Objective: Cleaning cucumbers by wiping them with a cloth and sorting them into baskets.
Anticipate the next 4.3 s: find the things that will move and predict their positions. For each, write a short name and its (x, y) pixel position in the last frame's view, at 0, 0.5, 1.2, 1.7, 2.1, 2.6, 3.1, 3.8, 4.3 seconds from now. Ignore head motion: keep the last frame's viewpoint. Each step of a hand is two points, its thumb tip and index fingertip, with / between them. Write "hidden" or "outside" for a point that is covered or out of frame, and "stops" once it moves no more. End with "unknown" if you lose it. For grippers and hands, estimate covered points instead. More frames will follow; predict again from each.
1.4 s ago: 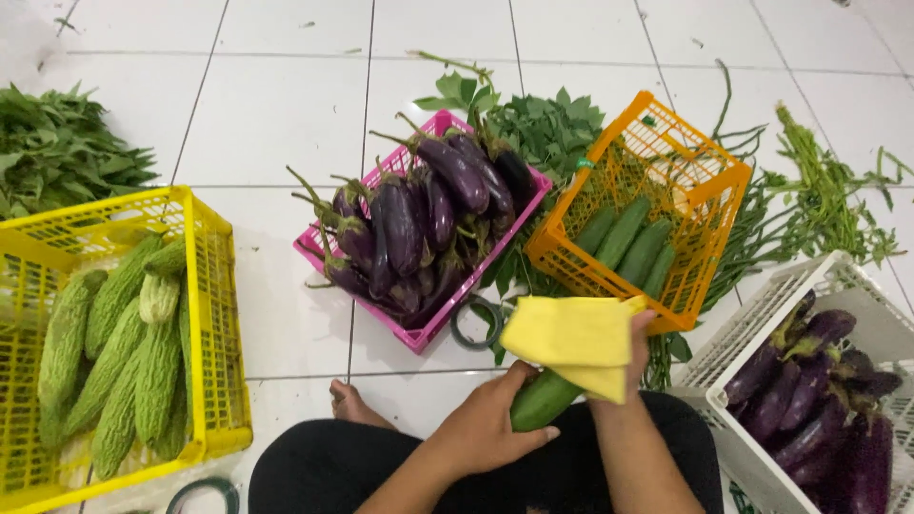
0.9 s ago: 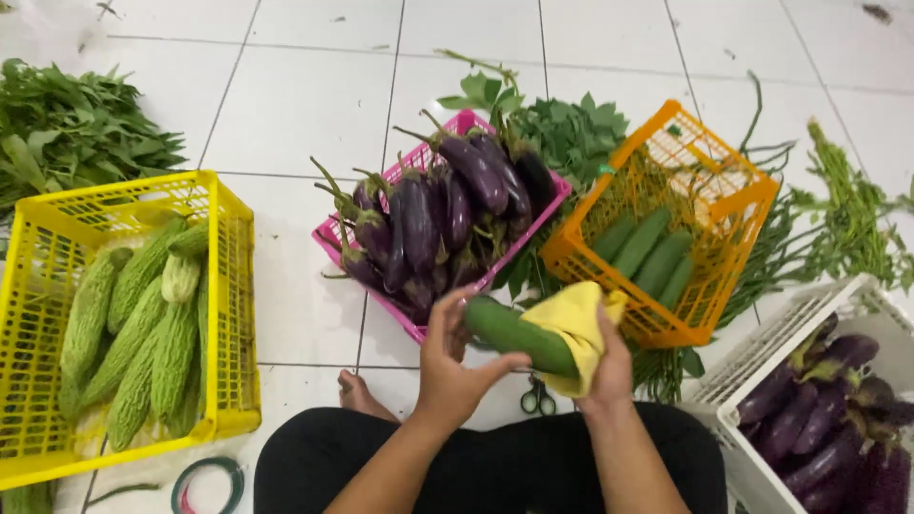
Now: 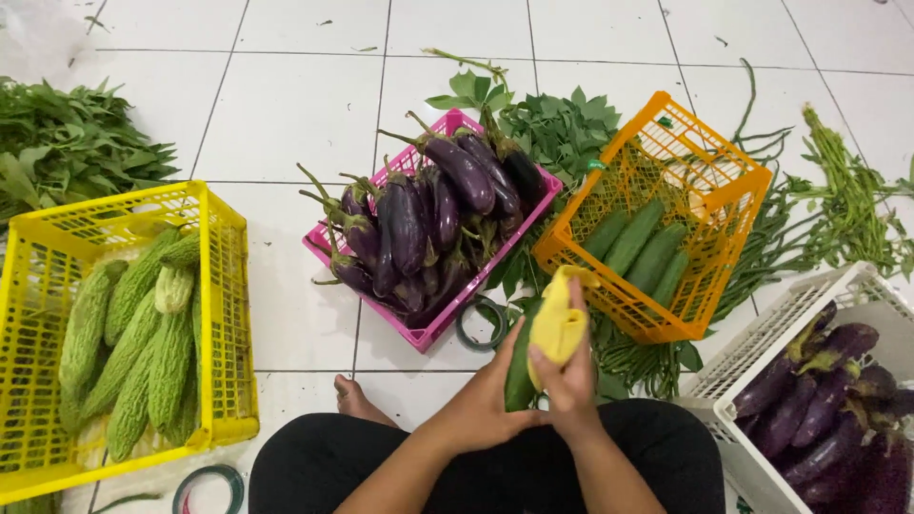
green cucumber: (523, 363) (529, 381) (543, 368) (564, 375) (510, 346) (467, 330) (531, 340) (500, 453) (559, 395)
yellow cloth: (558, 327) (532, 326) (558, 318) (568, 288) (554, 304) (498, 325) (528, 293) (549, 387) (573, 449)
left hand: (544, 424)/(523, 319) (546, 424)/(538, 369) (538, 394)/(523, 346) (560, 452)/(560, 348) (508, 372)/(460, 306) (474, 356)/(439, 311) (543, 387)/(511, 310) (532, 445)/(536, 423) (533, 473)/(547, 435)
right hand: (538, 354)/(572, 288) (567, 322)/(558, 296) (588, 299)/(599, 283) (596, 296)/(600, 283) (582, 310)/(571, 292) (505, 386)/(492, 369) (575, 326)/(546, 305) (614, 352)/(600, 355) (622, 388)/(607, 381)

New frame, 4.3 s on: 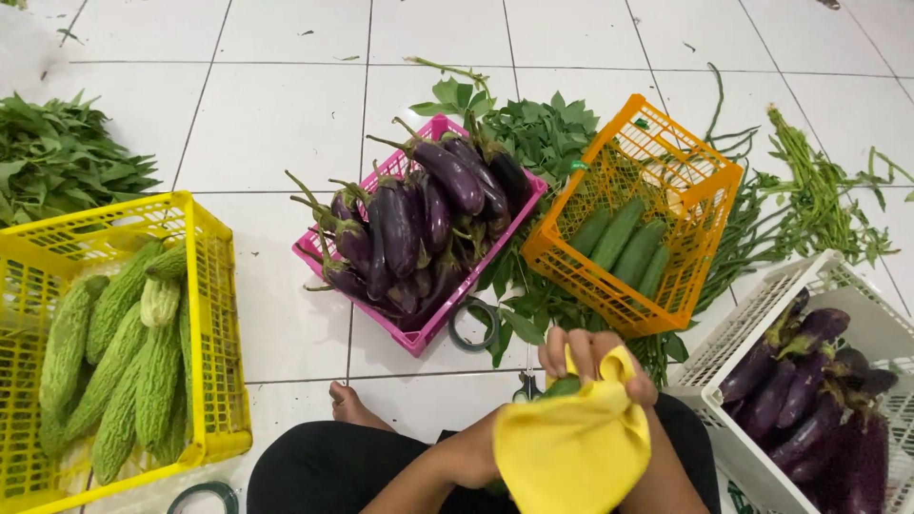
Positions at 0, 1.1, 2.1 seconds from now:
green cucumber: (557, 391) (498, 384) (514, 504)
yellow cloth: (573, 443) (535, 357) (566, 437)
left hand: (534, 469)/(546, 431) (507, 405)/(503, 366) outside/(545, 513)
right hand: (618, 381)/(603, 375) (552, 328)/(545, 315) (586, 414)/(587, 372)

